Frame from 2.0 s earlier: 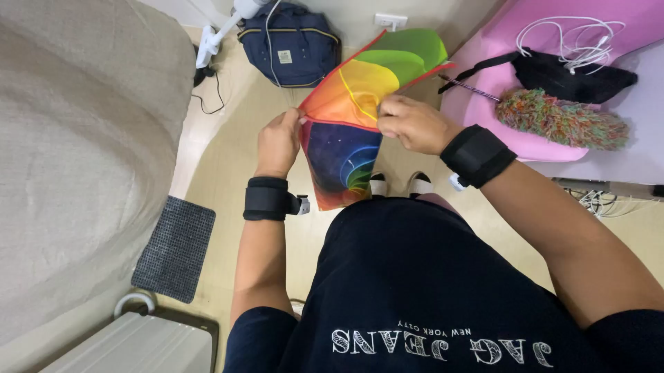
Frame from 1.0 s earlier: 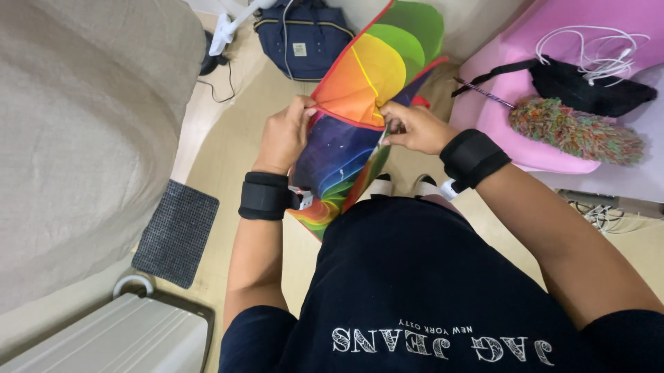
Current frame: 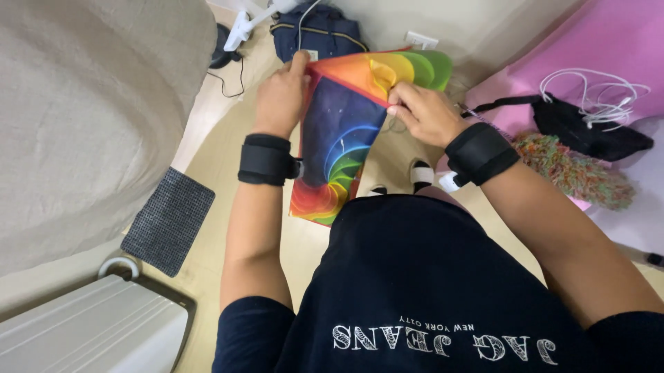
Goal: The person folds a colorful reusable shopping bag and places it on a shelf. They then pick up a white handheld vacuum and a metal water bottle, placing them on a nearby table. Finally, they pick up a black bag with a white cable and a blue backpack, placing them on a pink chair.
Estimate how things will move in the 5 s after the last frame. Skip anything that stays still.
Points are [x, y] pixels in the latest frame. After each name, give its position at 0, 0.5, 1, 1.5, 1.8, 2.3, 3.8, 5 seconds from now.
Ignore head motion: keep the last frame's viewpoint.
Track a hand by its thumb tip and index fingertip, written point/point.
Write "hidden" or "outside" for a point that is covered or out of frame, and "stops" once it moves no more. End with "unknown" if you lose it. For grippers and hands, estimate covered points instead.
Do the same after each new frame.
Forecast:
colorful reusable shopping bag: [348, 119] [391, 88] [393, 76] [386, 74] [391, 79] [355, 82] [356, 108] [389, 113]
left hand: [308, 77]/[304, 63] [358, 120]/[340, 101] [343, 87]/[339, 85] [346, 98]/[328, 60] [324, 90]/[327, 81] [303, 98]/[303, 88] [371, 112]/[371, 81] [362, 99]/[358, 91]
right hand: [391, 110]/[397, 103] [402, 49]/[417, 47] [435, 20]/[449, 19] [455, 13]/[463, 20] [487, 10]/[490, 25] [457, 53]/[475, 29] [405, 100]/[415, 102] [414, 91]/[416, 85]

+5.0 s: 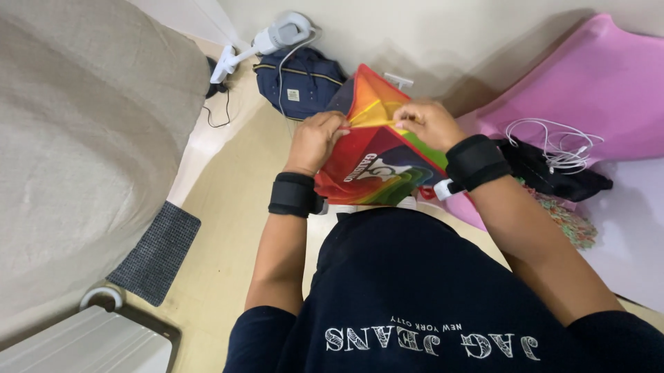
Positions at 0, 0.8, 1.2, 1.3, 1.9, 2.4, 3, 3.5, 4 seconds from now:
colorful reusable shopping bag: [373, 145] [360, 131] [335, 155] [332, 157] [347, 162] [357, 150] [381, 142] [372, 138] [379, 144]
left hand: [347, 132]/[343, 125] [352, 148]/[350, 139] [312, 147]/[304, 142] [315, 147]/[307, 142] [334, 160]/[333, 154] [346, 180]/[347, 175] [342, 155]/[327, 141] [351, 148]/[336, 159] [346, 155]/[341, 151]
right hand: [397, 125]/[398, 119] [393, 118]/[395, 113] [381, 144]/[366, 130] [380, 152]/[360, 142] [373, 154]/[364, 126] [378, 124]/[372, 112] [407, 109]/[407, 105] [409, 130]/[433, 91] [410, 141]/[409, 131]

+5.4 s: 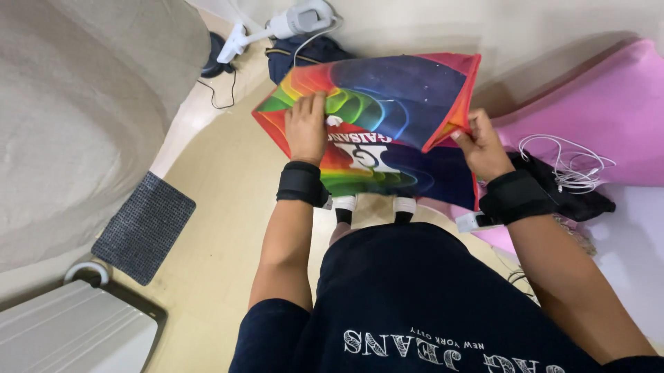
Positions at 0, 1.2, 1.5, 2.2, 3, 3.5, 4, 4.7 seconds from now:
colorful reusable shopping bag: [379, 124] [415, 103] [433, 105] [407, 120] [383, 103] [390, 110] [413, 100] [476, 125]
left hand: [319, 113]/[322, 91] [288, 134]/[249, 105] [301, 112]/[268, 88] [280, 149]/[293, 140] [387, 147]/[387, 125] [344, 139]/[345, 115] [297, 137]/[273, 115] [381, 131]/[388, 123]
right hand: [453, 134]/[456, 120] [499, 126]/[507, 116] [543, 120]/[544, 118] [510, 119]/[510, 116] [430, 107]/[417, 103] [451, 121]/[452, 111] [510, 120]/[545, 81] [595, 181]/[581, 170]

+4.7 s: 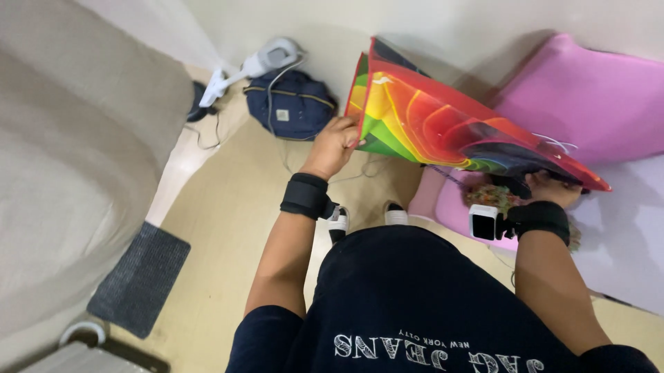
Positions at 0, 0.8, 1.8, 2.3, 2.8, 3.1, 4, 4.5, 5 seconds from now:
colorful reusable shopping bag: [451, 130] [529, 94] [567, 107] [585, 116] [537, 127] [474, 111] [363, 94] [327, 113] [334, 113]
left hand: [358, 141]/[364, 132] [500, 136]/[495, 89] [494, 79]/[509, 15] [521, 77]/[532, 53] [455, 107]/[449, 81] [371, 96]/[366, 83] [230, 127]/[209, 108] [200, 151]/[184, 142] [206, 153]/[177, 134]
right hand: [577, 174]/[562, 165] [502, 141]/[550, 103] [536, 126]/[568, 101] [524, 134]/[571, 108] [459, 141]/[475, 108] [541, 144]/[571, 141] [482, 113]/[479, 87] [443, 113]/[436, 78] [452, 107]/[452, 86]

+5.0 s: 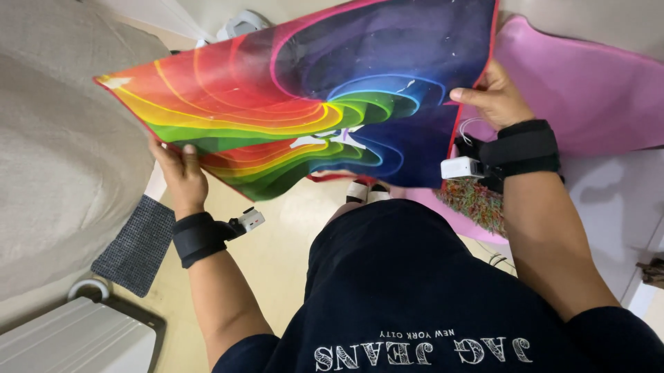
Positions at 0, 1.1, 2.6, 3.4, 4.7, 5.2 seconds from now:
colorful reusable shopping bag: [322, 104] [395, 180] [385, 184] [450, 150] [464, 171] [476, 167]
left hand: [188, 146]/[156, 127] [294, 147]/[300, 114] [277, 157]/[283, 157] [347, 154]/[351, 151] [365, 158]/[374, 156] [386, 184]/[390, 170]
right hand: [454, 96]/[455, 72] [493, 224]/[511, 200] [489, 203]/[494, 190] [561, 144]/[566, 129] [484, 195]/[495, 181] [519, 173]/[501, 181]

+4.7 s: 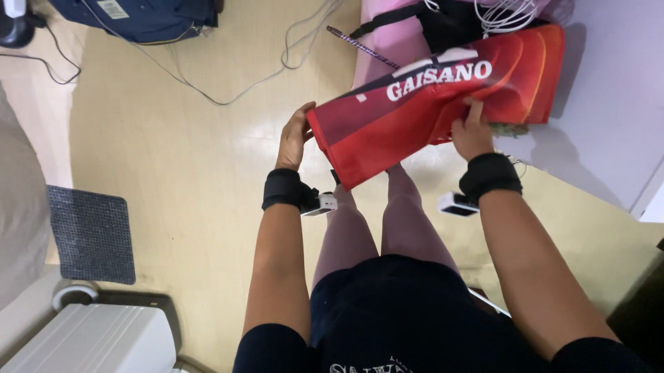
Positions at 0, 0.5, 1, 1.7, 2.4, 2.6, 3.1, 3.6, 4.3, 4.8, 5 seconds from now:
colorful reusable shopping bag: [431, 98] [446, 99] [468, 84] [459, 74] [445, 84] [435, 82] [433, 75] [426, 93] [420, 90] [420, 96] [428, 92]
left hand: [305, 114]/[315, 103] [340, 153]/[340, 136] [354, 192]/[358, 192] [335, 146]/[315, 124] [332, 132]/[315, 89] [328, 128]/[325, 96] [337, 138]/[343, 126] [337, 143]/[341, 125] [339, 141]/[338, 126] [339, 134]/[336, 120] [341, 135]/[338, 120]
right hand: [456, 120]/[467, 97] [498, 91]/[474, 96] [505, 95]/[521, 88] [447, 108]/[491, 94] [467, 107]/[498, 92] [461, 83]/[482, 43] [446, 96]/[463, 67] [468, 146]/[461, 139] [441, 107]/[455, 65] [475, 146]/[479, 127] [471, 140]/[479, 113]

